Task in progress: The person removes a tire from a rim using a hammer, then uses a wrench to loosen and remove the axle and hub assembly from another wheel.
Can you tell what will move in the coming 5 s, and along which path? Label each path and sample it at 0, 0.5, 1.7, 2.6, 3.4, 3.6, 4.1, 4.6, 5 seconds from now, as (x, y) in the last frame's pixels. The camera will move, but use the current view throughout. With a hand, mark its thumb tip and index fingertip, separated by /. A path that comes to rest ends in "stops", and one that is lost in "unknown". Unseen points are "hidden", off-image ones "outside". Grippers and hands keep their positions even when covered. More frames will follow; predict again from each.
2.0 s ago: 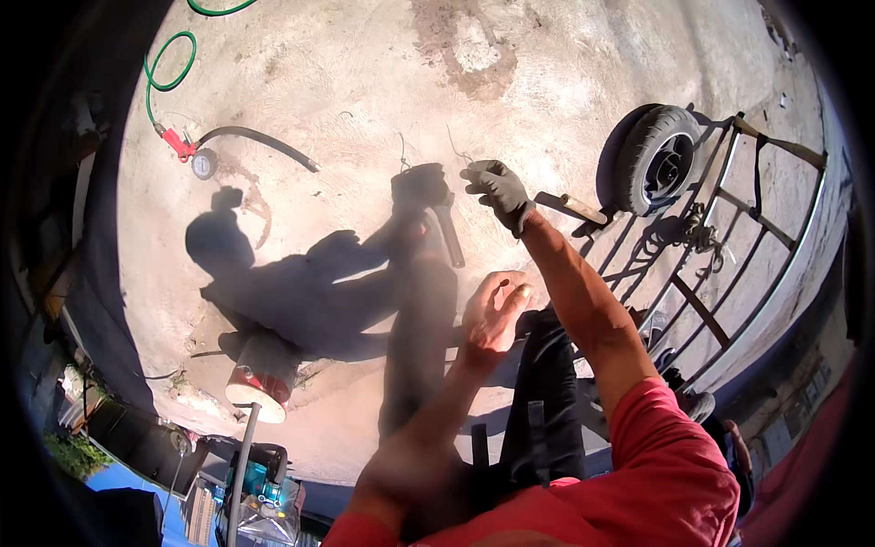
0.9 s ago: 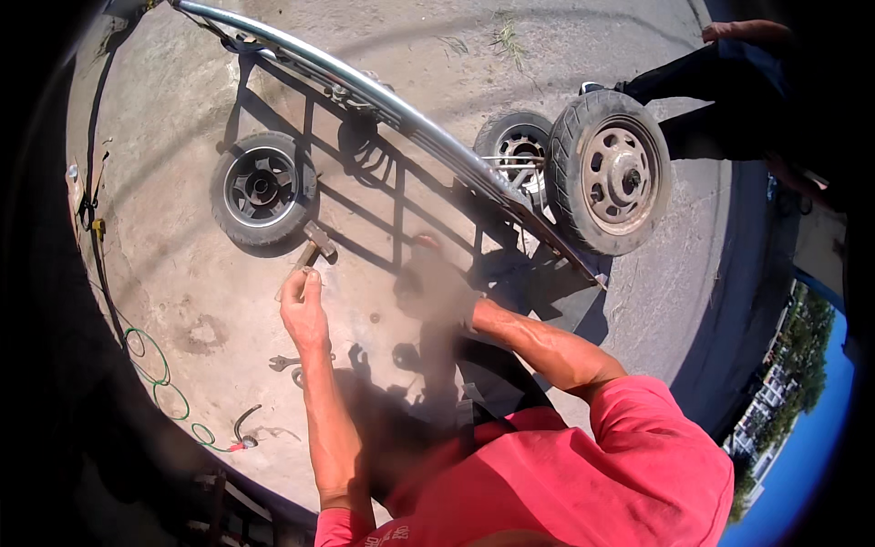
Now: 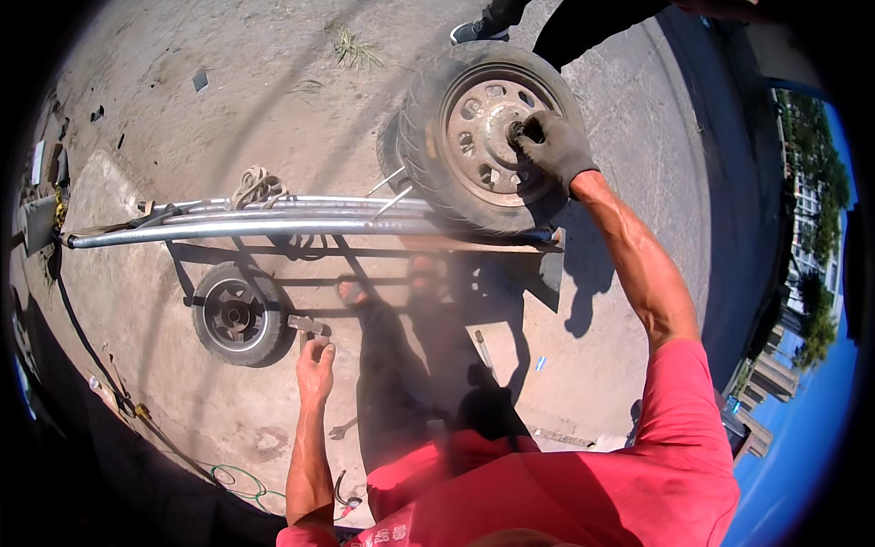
left hand: (330, 348)/(328, 344) (346, 342)/(343, 336) (342, 331)/(340, 326) (344, 337)/(342, 334) (325, 249)/(321, 240) (318, 197)/(310, 194) (324, 191)/(311, 199) (325, 194)/(315, 200) (319, 198)/(308, 206)

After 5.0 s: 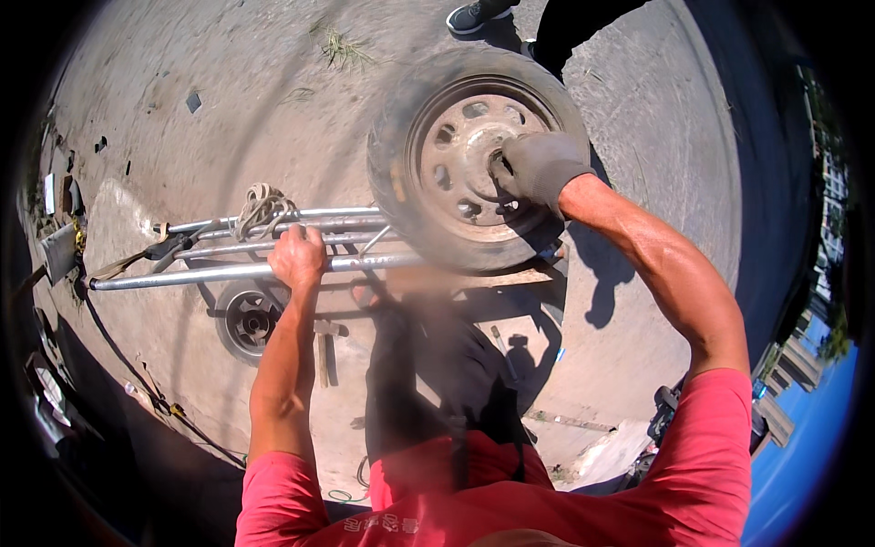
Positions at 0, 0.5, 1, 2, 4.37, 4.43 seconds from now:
large adjustable wrench: (360, 423) (360, 423) (360, 423) hidden (504, 292) (518, 292)
left hand: (310, 228)/(301, 236) (309, 230)/(299, 237) (310, 227)/(302, 234) (301, 262)/(303, 253) (485, 348)/(474, 329) (469, 334)/(458, 316)
right hand: (492, 162)/(517, 164) (586, 142)/(604, 135) (589, 190)/(566, 190) (596, 195)/(577, 192) (511, 266)/(487, 269) (524, 248)/(502, 252)

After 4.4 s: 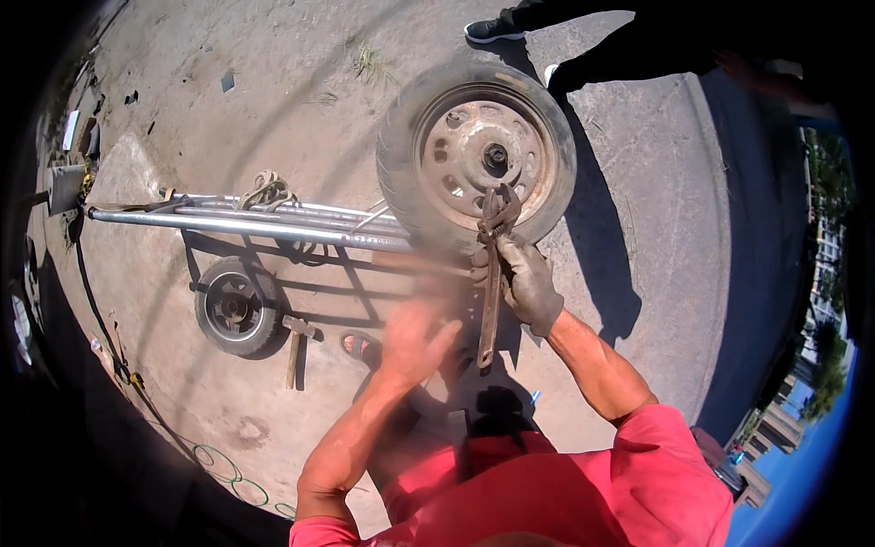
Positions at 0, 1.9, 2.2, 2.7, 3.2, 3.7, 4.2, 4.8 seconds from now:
large adjustable wrench: (492, 268) (530, 231) (432, 216) (480, 235) (550, 202) (539, 190) (411, 183) (538, 210)
left hand: (440, 318)/(432, 297) (319, 199)/(304, 212) stops
right hand: (503, 235)/(482, 241) (510, 193)/(513, 210) (471, 176)/(441, 175) (498, 194)/(476, 192) (519, 189)/(527, 191) (506, 187)/(515, 197) (479, 160)/(447, 150) (516, 190)/(524, 204)

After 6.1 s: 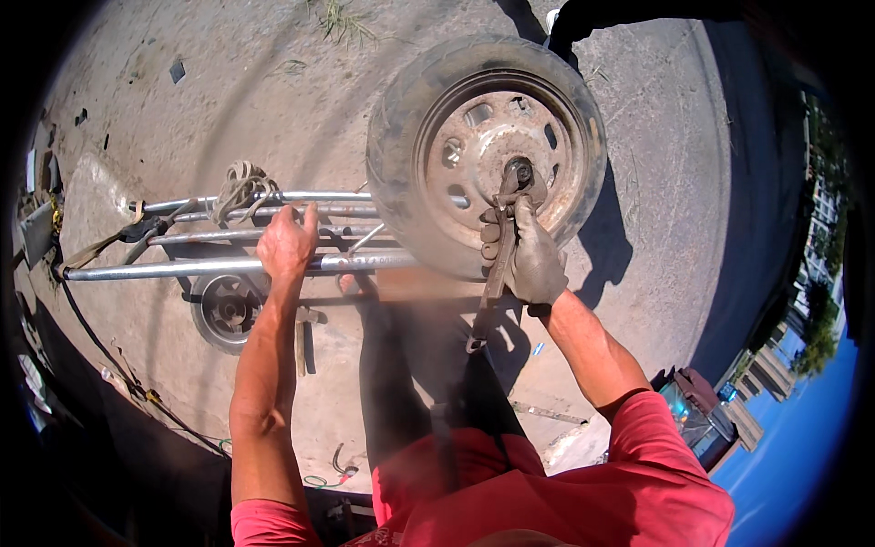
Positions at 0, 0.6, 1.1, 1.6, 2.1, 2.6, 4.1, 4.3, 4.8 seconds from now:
large adjustable wrench: (502, 249) (493, 259) (591, 176) (552, 227) (440, 248) (583, 204) (425, 222) (491, 263) (575, 201)
dark axle nut: (520, 172) (517, 173) (516, 172) (519, 175) (515, 171) (509, 191) (516, 169) stops
right hand: (520, 198)/(490, 207) (510, 217)/(482, 228) (558, 178)/(570, 175) (537, 191)/(526, 215) (506, 197)/(469, 185) (547, 203)/(561, 200) (504, 182)/(470, 172) (515, 219)/(485, 213) (548, 178)/(538, 185)

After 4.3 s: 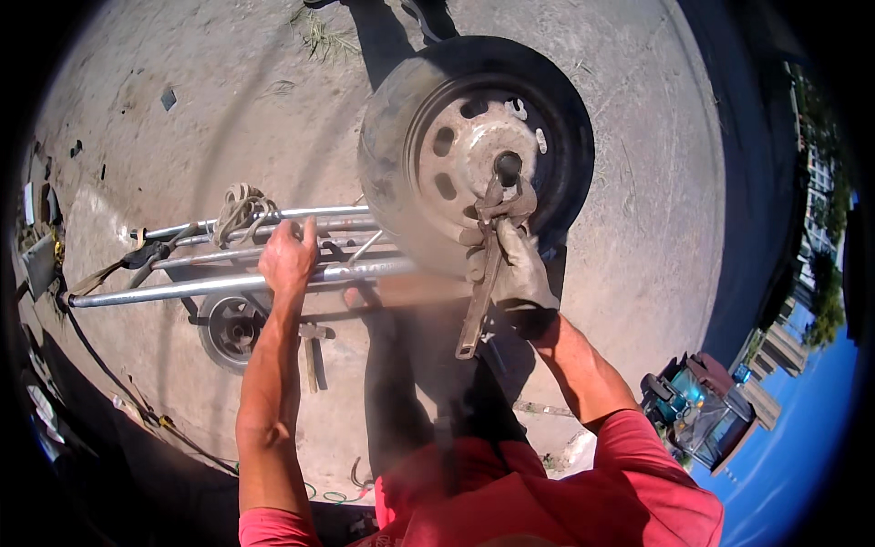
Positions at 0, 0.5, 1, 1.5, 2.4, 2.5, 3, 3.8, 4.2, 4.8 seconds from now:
large adjustable wrench: (491, 260) (568, 193) (512, 242) (445, 258) (550, 218) (519, 237) (429, 254) (567, 168) (582, 162) (414, 208)
right hand: (510, 215)/(481, 212) (539, 172)/(530, 181) (514, 193)/(491, 213) (494, 196)/(461, 200) (528, 188)/(525, 208) (516, 195)/(495, 214) (481, 200)/(448, 201) (540, 172)/(556, 180) (542, 169)/(553, 169) (484, 172)/(449, 162)

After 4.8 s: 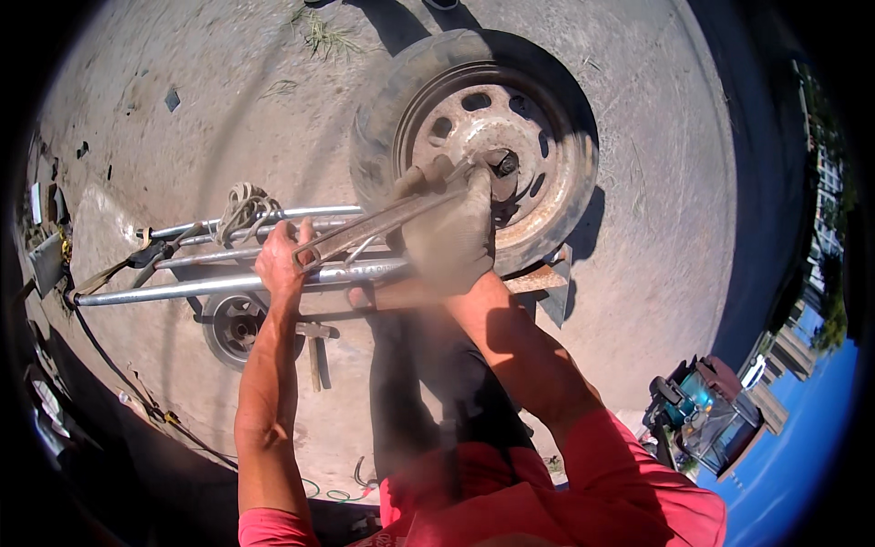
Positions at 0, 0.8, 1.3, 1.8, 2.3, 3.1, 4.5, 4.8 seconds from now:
large adjustable wrench: (407, 209) (586, 164) (540, 228) (431, 245) (577, 185) (512, 237) (555, 209) (555, 208)
left hand: (307, 222)/(291, 234) (308, 221)/(294, 235) (309, 221)/(295, 235) (308, 221)/(293, 235) (309, 220)/(295, 234) (309, 217)/(294, 232) (305, 216)/(289, 227) (336, 179)/(321, 175)
right hand: (481, 170)/(443, 161) (545, 170)/(556, 163) (523, 189)/(512, 208) (491, 187)/(452, 177) (544, 186)/(554, 187) (517, 186)/(491, 211) (524, 181)/(526, 202) (522, 176)/(520, 203)

